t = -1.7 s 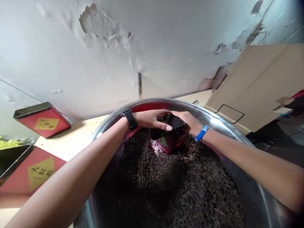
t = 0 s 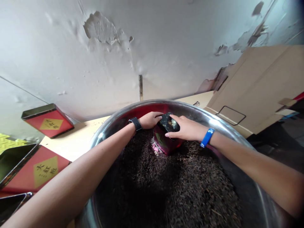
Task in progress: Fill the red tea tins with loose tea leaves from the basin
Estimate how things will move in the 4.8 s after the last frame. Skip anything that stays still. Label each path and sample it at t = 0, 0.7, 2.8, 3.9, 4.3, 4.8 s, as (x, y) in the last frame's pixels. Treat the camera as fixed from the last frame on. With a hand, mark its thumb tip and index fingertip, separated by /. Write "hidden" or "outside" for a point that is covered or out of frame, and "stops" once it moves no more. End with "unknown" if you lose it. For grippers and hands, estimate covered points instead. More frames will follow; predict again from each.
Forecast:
red tea tin with yellow label: (167, 139) (165, 139) hidden hidden (223, 112) (223, 112)
black tin lid: (169, 124) (165, 124) hidden hidden (227, 103) (227, 103)
red tea tin with yellow label: hidden hidden outside (143, 143) (163, 128) (165, 127)
left hand: (163, 117)/(166, 117) (168, 114)/(170, 116) unknown

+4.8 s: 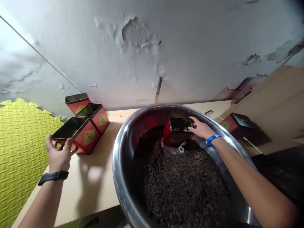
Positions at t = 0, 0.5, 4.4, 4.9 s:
left hand: (75, 138)/(51, 135) (78, 132)/(50, 129) outside unknown
right hand: (189, 127)/(188, 120) (183, 126)/(183, 123) (73, 156)/(86, 151) (63, 86)/(89, 91)

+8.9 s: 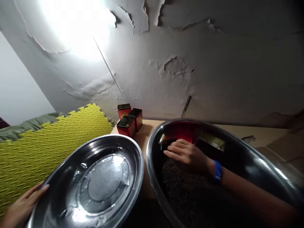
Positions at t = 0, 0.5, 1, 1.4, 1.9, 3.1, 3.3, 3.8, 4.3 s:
red tea tin with yellow label: (207, 146) (214, 151) (218, 151) (213, 152) (212, 156) (209, 154) stops
clear plastic liner bag: hidden hidden hidden hidden hidden (214, 138) (211, 137) (211, 142) (209, 141)
right hand: (172, 158)/(163, 154) (222, 141)/(219, 141) (216, 144)/(217, 144) (219, 147)/(216, 149) (219, 153)/(216, 154) (229, 137)/(225, 135) (225, 138)/(221, 139) (229, 145)/(223, 138) (222, 150)/(217, 147)

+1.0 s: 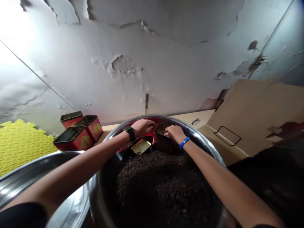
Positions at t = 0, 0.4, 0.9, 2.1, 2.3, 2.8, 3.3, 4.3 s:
red tea tin with yellow label: (162, 141) (163, 141) (163, 146) (159, 145) (159, 145) (159, 145) (159, 145) (155, 141)
left hand: (152, 128)/(155, 128) (159, 135)/(160, 135) (161, 140)/(160, 138) (155, 126)/(156, 127) (154, 124)/(155, 125) (155, 128)/(155, 131) (153, 129)/(152, 132) (154, 131)/(154, 129)
right hand: (166, 134)/(167, 134) (168, 136)/(168, 138) (169, 141)/(168, 143) (173, 125)/(170, 124) (171, 126)/(170, 128) (175, 132)/(171, 126) (172, 137)/(169, 136) (171, 135)/(172, 136)

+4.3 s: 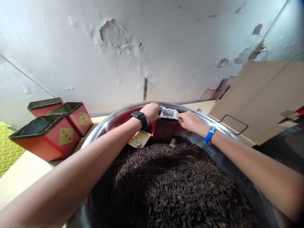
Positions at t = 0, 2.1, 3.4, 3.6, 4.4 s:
red tea tin with yellow label: (165, 128) (164, 131) (158, 134) (159, 135) (166, 135)
clear plastic liner bag: (169, 113) (166, 118) (169, 121) (167, 127) (169, 123)
left hand: (160, 117)/(159, 115) (154, 119)/(153, 117) (158, 118)/(162, 117) stops
right hand: (181, 121)/(182, 123) (172, 119)/(173, 123) unknown

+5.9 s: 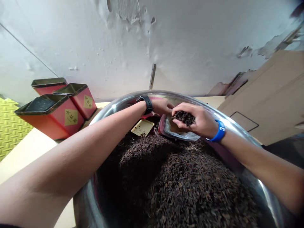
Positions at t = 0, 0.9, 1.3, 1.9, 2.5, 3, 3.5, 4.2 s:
right hand: (176, 122)/(172, 117) (177, 116)/(175, 111) stops

